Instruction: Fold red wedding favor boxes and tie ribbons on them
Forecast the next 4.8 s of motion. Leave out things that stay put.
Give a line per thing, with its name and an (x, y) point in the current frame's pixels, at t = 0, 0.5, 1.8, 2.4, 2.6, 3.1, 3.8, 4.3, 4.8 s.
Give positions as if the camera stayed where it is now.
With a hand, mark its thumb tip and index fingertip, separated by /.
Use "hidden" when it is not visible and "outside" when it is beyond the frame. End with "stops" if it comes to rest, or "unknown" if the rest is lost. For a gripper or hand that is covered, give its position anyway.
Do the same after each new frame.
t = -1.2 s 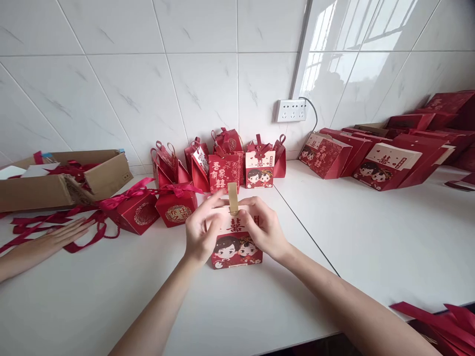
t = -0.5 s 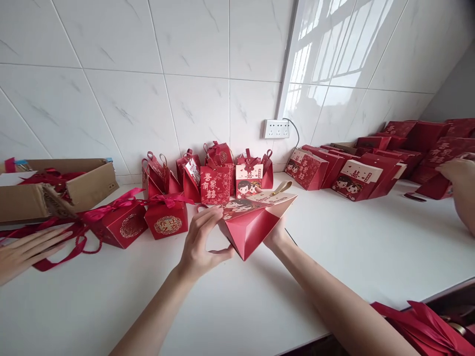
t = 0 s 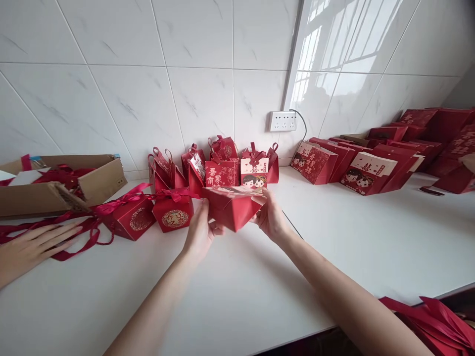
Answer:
red cartoon-couple favor box with gold ribbon: (235, 206) (248, 205) (234, 241) (237, 241) (226, 233) (244, 194) (248, 212) stops
left hand: (213, 196)/(215, 204) (230, 219)/(223, 210) (231, 216)/(229, 218) (230, 214)/(230, 218) (218, 205)/(215, 206) (234, 220)/(221, 193) (237, 229)/(215, 198) stops
right hand: (258, 189)/(249, 193) (251, 194)/(256, 205) (236, 215)/(244, 216) (242, 216)/(244, 213) (238, 221)/(234, 215) (258, 194)/(253, 194) (257, 202)/(253, 188) stops

